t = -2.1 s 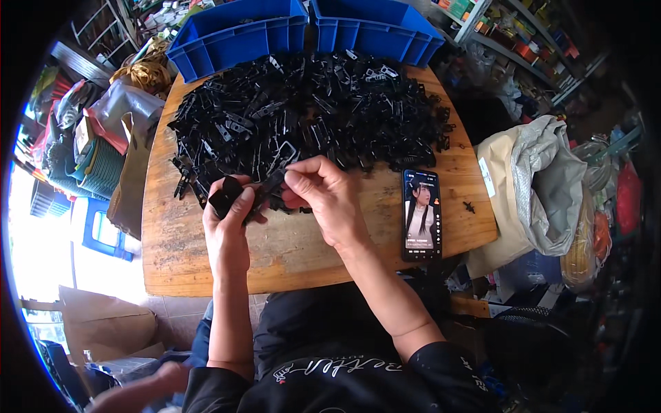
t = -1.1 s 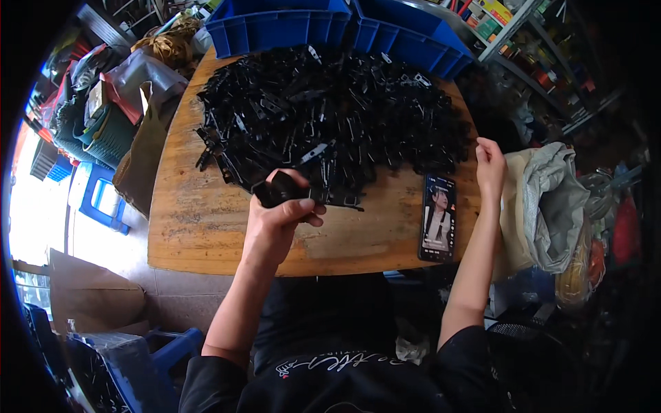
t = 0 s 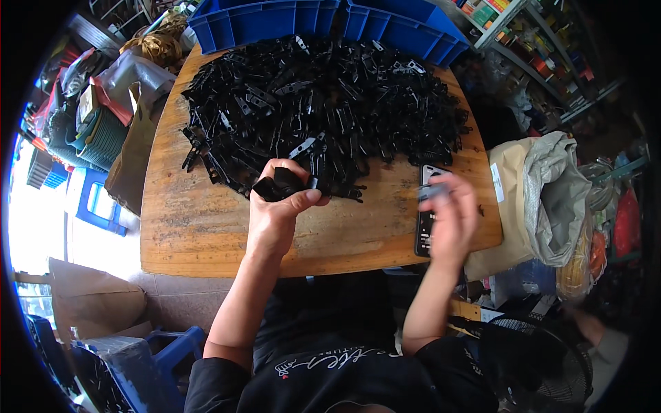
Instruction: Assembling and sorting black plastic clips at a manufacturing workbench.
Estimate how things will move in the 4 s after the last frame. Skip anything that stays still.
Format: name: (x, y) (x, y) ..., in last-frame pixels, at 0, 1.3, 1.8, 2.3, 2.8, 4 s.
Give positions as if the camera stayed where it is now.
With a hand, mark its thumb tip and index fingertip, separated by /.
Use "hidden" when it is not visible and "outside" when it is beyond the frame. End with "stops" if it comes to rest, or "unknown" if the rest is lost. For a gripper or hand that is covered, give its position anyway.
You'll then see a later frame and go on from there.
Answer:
bunch of black plastic clips: (279, 186) (290, 191) (300, 193) (256, 183) (255, 182) (289, 194)
small black plastic insert: (432, 192) (358, 186) (356, 184) hidden hidden hidden
left hand: (316, 195)/(301, 175) (324, 199)/(303, 180) (331, 206)/(312, 184) (291, 180)/(272, 164) (290, 179)/(274, 164) (320, 196)/(299, 177)
right hand: (443, 192)/(444, 175) (361, 189)/(367, 181) (353, 185)/(364, 173) (327, 194)/(341, 192) (340, 195)/(346, 192) (355, 186)/(363, 179)

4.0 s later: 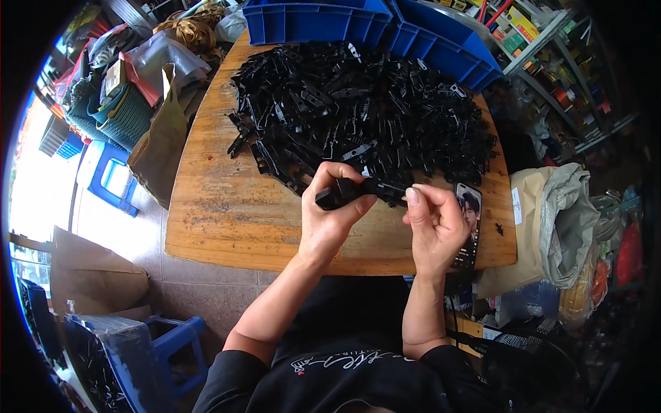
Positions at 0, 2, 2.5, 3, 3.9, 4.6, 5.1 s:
stack of black plastic clips: hidden hidden hidden hidden (379, 147) (385, 163) (372, 167)
small black plastic insert: hidden hidden hidden hidden hidden (432, 186) (406, 190)
left hand: (371, 199)/(354, 178) (320, 104)/(306, 82) (345, 120)/(352, 113) (336, 135)/(351, 114) (375, 147)/(386, 134) (384, 169)/(393, 150) (372, 171)/(376, 152)
right hand: (408, 193)/(414, 188) (491, 7)/(489, 17) (427, 218)/(425, 207) (376, 227)/(377, 218) (488, 169)/(492, 167) (435, 196)/(438, 181) (423, 188)/(414, 185)

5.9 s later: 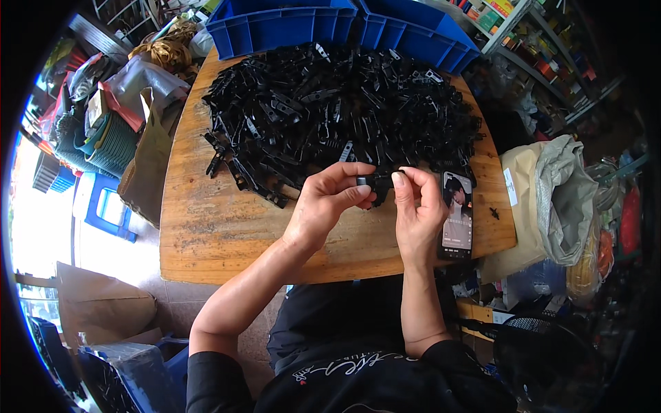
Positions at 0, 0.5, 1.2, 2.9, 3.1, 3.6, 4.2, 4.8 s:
stack of black plastic clips: (370, 182) (364, 179) (372, 180) (276, 109) (308, 154) (331, 198) (321, 192) (320, 197)
left hand: (367, 188)/(372, 170) (365, 188)/(369, 167) (365, 189)/(371, 163) (283, 114)/(282, 91) (321, 166)/(319, 134) (341, 212)/(338, 182) (332, 197)/(329, 177) (334, 203)/(332, 181)
right hand: (398, 176)/(403, 172) (396, 182)/(413, 153) (485, 177)/(491, 165) (456, 175)/(456, 171) (460, 149)/(461, 144) (413, 149)/(413, 143) (394, 200)/(396, 193) (392, 212)/(393, 203)

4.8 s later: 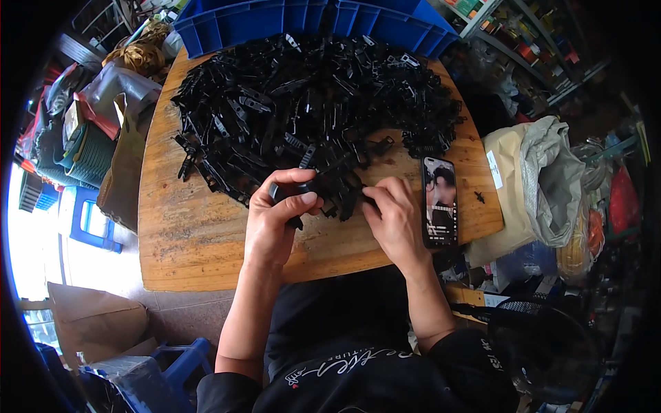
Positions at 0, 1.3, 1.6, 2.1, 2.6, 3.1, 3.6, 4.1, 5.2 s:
stack of black plastic clips: (294, 192) (309, 192) (289, 186) (290, 185) (303, 193) (311, 197) (288, 186) (228, 195) (280, 188)
small black plastic insert: (366, 198) (353, 178) hidden hidden hidden hidden hidden hidden hidden
black plastic clip frame: hidden hidden hidden (372, 158) (358, 183) (354, 194) (322, 188) hidden hidden
left hand: (309, 198)/(306, 174) (333, 203)/(327, 174) (310, 190)/(306, 169) (307, 188)/(304, 166) (316, 202)/(322, 178) (331, 205)/(332, 181) (285, 183)/(293, 168) (251, 181)/(236, 153) (298, 190)/(292, 169)
right hand: (372, 202)/(373, 192) (353, 181)/(359, 169) (377, 151)/(384, 129) (368, 159)/(373, 153) (356, 203)/(366, 162) (350, 209)/(356, 176) (334, 191)/(326, 182) (290, 155)/(285, 140) (360, 171)/(364, 163)

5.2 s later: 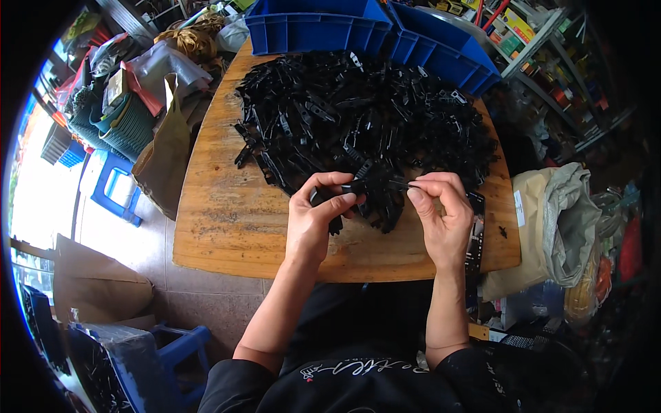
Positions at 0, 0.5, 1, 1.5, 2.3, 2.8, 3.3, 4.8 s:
stack of black plastic clips: (336, 192) (343, 200) (340, 197) (345, 202) (347, 205) (355, 208) (356, 223) hidden
small black plastic insert: (403, 184) (368, 191) hidden hidden hidden hidden hidden hidden
black plastic clip frame: hidden hidden (403, 219) (395, 220) (385, 210) (384, 209) (388, 227) hidden
left hand: (352, 197)/(349, 177) (363, 203)/(360, 187) (357, 200)/(354, 179) (366, 214)/(365, 187) (369, 212)/(358, 193) (370, 214)/(363, 189) (364, 220)/(364, 204) (243, 140)/(243, 132)
right hand: (411, 190)/(415, 183) (390, 188)/(400, 164) (406, 218)/(405, 208) (404, 219)/(388, 205) (403, 209)/(391, 195) (400, 203)/(389, 200) (396, 236)/(389, 218) (393, 243)/(397, 228)

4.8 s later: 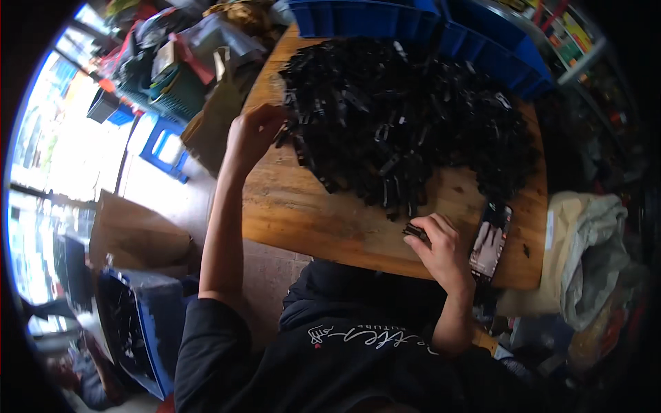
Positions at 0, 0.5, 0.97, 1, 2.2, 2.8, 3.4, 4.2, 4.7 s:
short black plastic clip piece: (415, 231) (422, 226) (422, 226) (422, 226) (425, 229) (429, 227) hidden hidden hidden
long black plastic clip: (282, 134) (256, 131) (288, 156) (290, 155) (316, 160) (317, 159) (320, 159) (375, 193) (391, 194)
black plastic clip frame: hidden hidden (443, 182) (439, 184) (438, 197) (438, 197) (437, 196) (411, 207) (408, 196)
left hand: (280, 121)/(280, 113) (251, 137)/(252, 114) (286, 165)/(292, 142) (286, 165)/(292, 143) (305, 163)/(312, 141) (305, 161)/(314, 139) (310, 167)/(317, 142) (364, 182)/(372, 181) (381, 191)/(389, 183)
right hand: (409, 236)/(415, 222) (431, 203)/(437, 186) (449, 185)/(454, 180) (449, 190)/(452, 183) (425, 230)/(428, 220) (424, 233)/(433, 219) (438, 203)/(445, 186) (406, 216)/(416, 200) (412, 202)/(420, 194)

